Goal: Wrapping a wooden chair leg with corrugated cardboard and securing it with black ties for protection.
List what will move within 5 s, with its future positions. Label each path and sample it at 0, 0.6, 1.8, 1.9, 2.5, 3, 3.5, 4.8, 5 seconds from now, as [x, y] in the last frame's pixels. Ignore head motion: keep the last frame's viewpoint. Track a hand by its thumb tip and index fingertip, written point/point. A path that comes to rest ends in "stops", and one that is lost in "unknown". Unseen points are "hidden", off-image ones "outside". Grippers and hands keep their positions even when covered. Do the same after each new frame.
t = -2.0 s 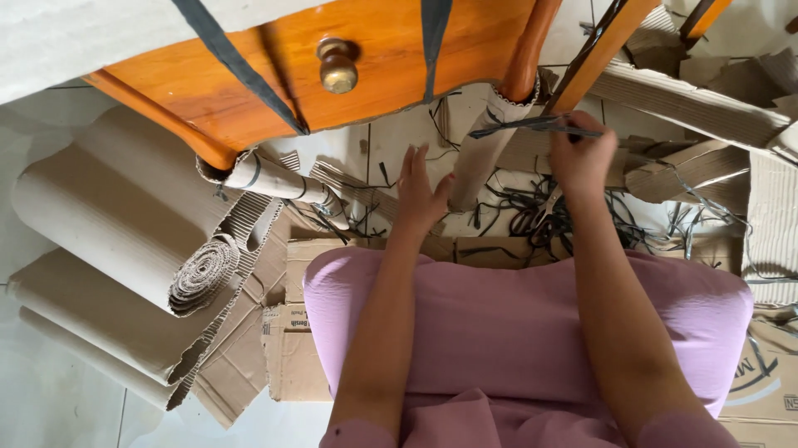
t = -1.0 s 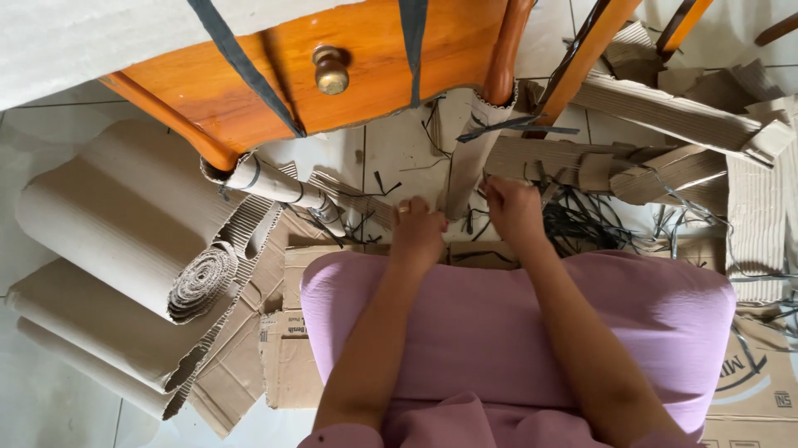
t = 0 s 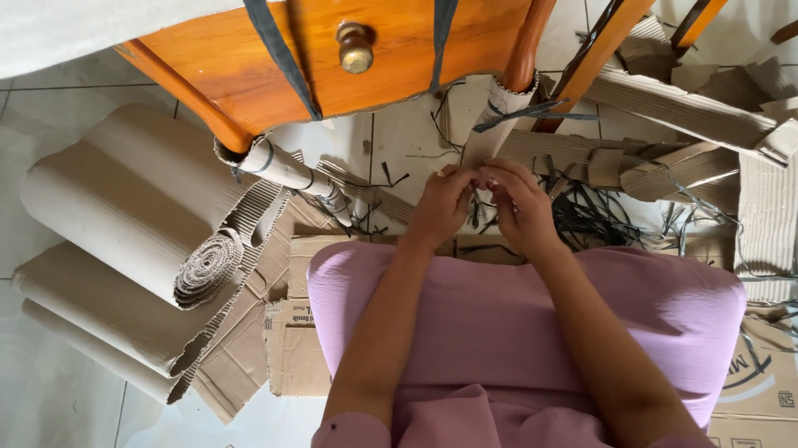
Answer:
thin black tie strip: [478, 183] [472, 182] [468, 187] [469, 187] [463, 172] [460, 161] [473, 162] stops
left hand: [472, 184]/[486, 178] [458, 177]/[464, 169] [420, 178]/[432, 180] [423, 175]/[431, 176] [427, 140]/[440, 146] [407, 152]/[418, 146] [459, 157]/[464, 162] [471, 166]/[474, 167] [475, 166]/[477, 164]
right hand: [497, 181]/[483, 163] [490, 187]/[481, 188] [512, 193]/[497, 183] [512, 202]/[498, 201] [506, 203]/[486, 203] [512, 167]/[494, 176] [514, 179]/[499, 184] [486, 171]/[478, 161] [492, 173]/[485, 164]

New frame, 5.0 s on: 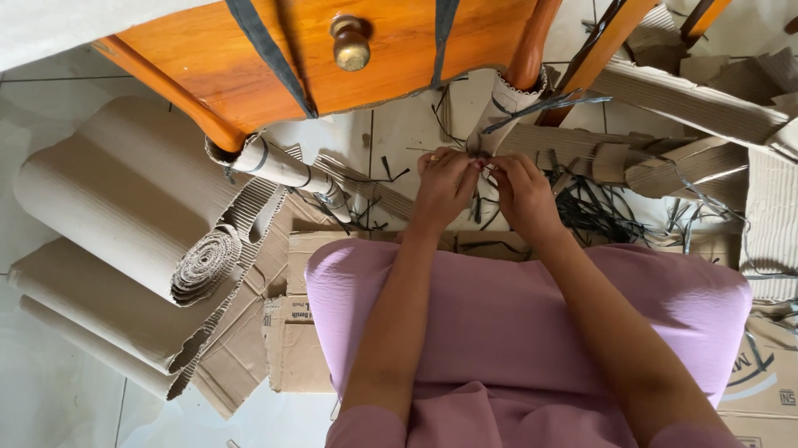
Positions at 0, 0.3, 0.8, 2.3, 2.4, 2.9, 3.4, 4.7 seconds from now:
left hand: [477, 162]/[479, 161] [478, 162]/[479, 157] [473, 164]/[476, 158] [465, 166]/[443, 156] [461, 166]/[445, 158] [447, 174]/[435, 165] [480, 229]/[485, 223] [480, 186]/[491, 189]
right hand: [495, 169]/[488, 161] [507, 184]/[506, 185] [486, 167]/[484, 167] [478, 169]/[472, 168] [478, 168]/[472, 166] [537, 185]/[540, 172] [499, 208]/[492, 202] [528, 207]/[525, 200]

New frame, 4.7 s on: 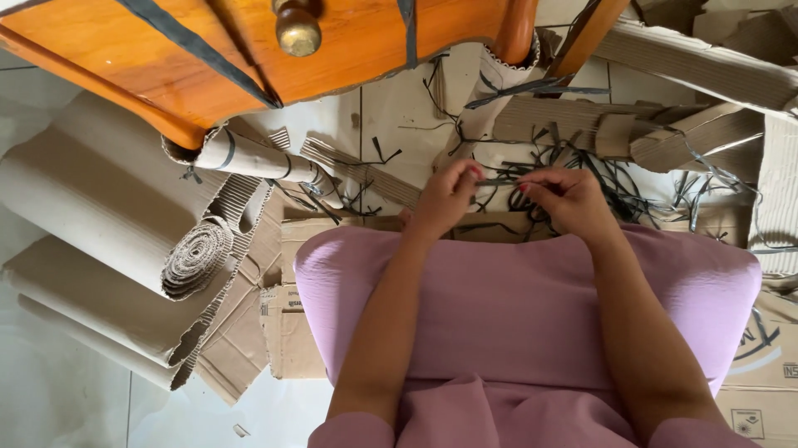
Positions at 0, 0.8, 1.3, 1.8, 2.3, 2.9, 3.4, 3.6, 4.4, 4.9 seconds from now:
long black tie strip: [499, 182] [553, 168] [582, 148] [567, 140] [500, 130] [469, 144] [461, 198] [459, 202] [485, 200] [476, 213]
left hand: [472, 170]/[485, 172] [438, 185]/[434, 206] [540, 231]/[538, 190] [437, 213]/[434, 221] [428, 173]/[414, 140] [438, 144]/[438, 149] [454, 201]/[456, 207] [459, 204]/[456, 200] [467, 189]/[473, 211] [457, 199]/[457, 208]
right hand: [525, 189]/[521, 182] [692, 148]/[682, 147] [631, 150]/[620, 152] [627, 134]/[617, 133] [522, 120]/[515, 113] [487, 126]/[483, 131] [462, 230]/[464, 210] [466, 224]/[467, 215] [495, 203]/[487, 203] [491, 245]/[486, 225]

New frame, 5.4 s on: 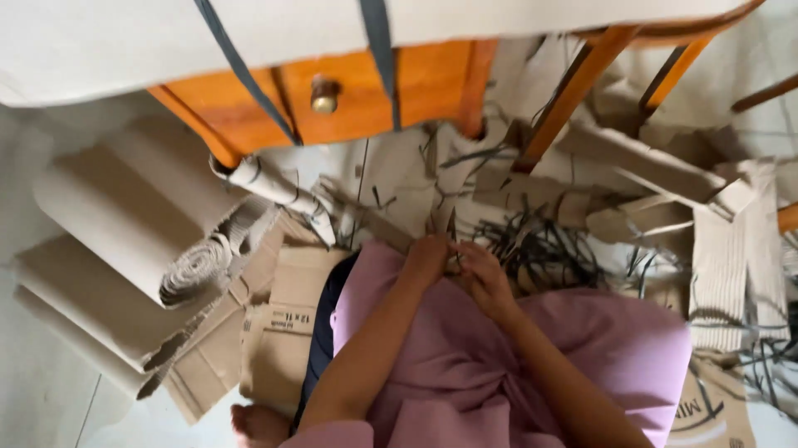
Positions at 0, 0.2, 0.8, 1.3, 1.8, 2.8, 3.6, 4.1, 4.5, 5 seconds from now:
long black tie strip: [453, 246] [445, 249] [446, 236] [449, 243] [437, 236] [437, 243] [430, 237] [432, 225] stops
left hand: [447, 256]/[448, 251] [450, 246]/[458, 239] [444, 238]/[452, 235] [443, 246]/[446, 238] [442, 252]/[444, 249] [425, 237]/[430, 233] [411, 223]/[419, 222] [416, 216]/[416, 212] stops
right hand: [462, 269]/[453, 259] [452, 263]/[442, 254] [461, 247]/[456, 256] [460, 236]/[462, 251] [438, 230]/[437, 227] [455, 242]/[453, 241] [448, 247]/[445, 254] [447, 217]/[448, 227] [454, 216]/[452, 220] [452, 222]/[455, 222]

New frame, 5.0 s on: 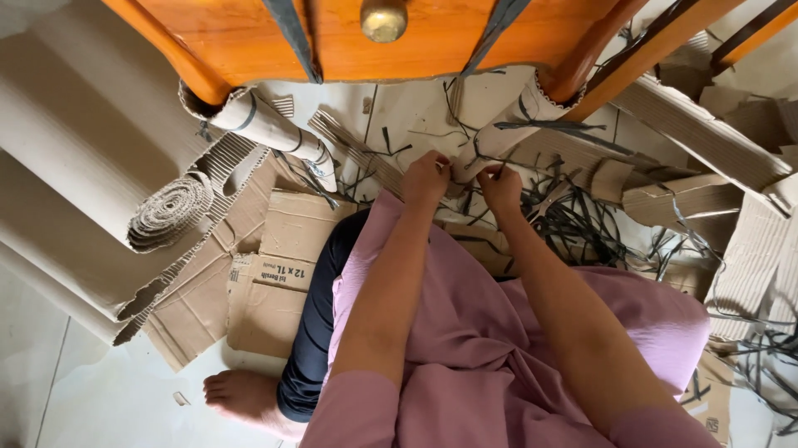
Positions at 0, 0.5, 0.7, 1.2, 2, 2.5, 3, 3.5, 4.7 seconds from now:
long black tie strip: [464, 177] [467, 188] [465, 187] [471, 181] [466, 180] [471, 174] [481, 177] [478, 181] [471, 187]
left hand: [447, 166]/[446, 164] [453, 174]/[448, 168] [458, 181]/[454, 174] [446, 181]/[450, 176] [420, 171]/[426, 170] [444, 171]/[443, 152] [461, 180]/[464, 176] [465, 180]/[459, 176] [470, 172]/[462, 174]
right hand: [482, 173]/[485, 173] [476, 195]/[477, 188] [467, 193]/[473, 185] [484, 182]/[490, 179] [492, 175]/[495, 182] [505, 175]/[502, 192] [535, 170]/[507, 168] [493, 169]/[491, 177] [478, 183]/[479, 184]

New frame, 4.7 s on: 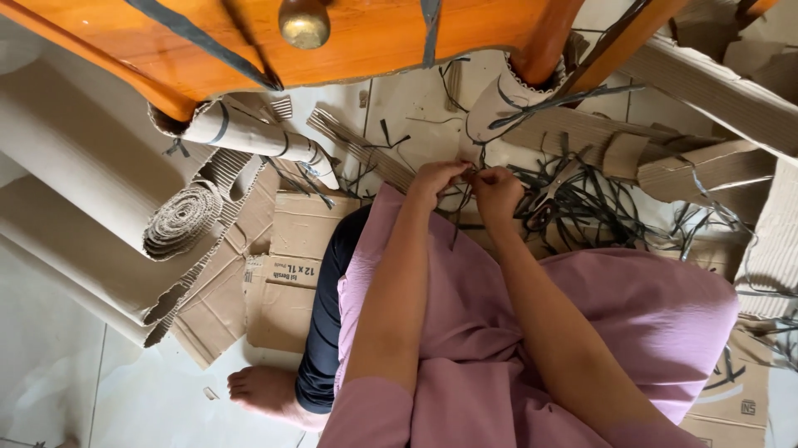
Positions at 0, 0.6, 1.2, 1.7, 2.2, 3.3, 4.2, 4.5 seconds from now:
long black tie strip: [470, 179] [469, 172] [470, 172] [471, 171] [474, 169] [477, 169] [476, 185] [492, 184]
left hand: [467, 164]/[461, 166] [473, 167]/[460, 167] [468, 170]/[464, 164] [465, 174]/[467, 164] [469, 170]/[468, 165] [464, 168]/[467, 169] [462, 182]/[461, 188] [470, 186]/[475, 187]
right hand: [476, 175]/[477, 175] [472, 174]/[476, 168] [472, 173]/[471, 171] [471, 173]/[477, 167] [477, 175]/[480, 167] [484, 172]/[483, 160] [502, 210]/[493, 199] [531, 213]/[528, 214]

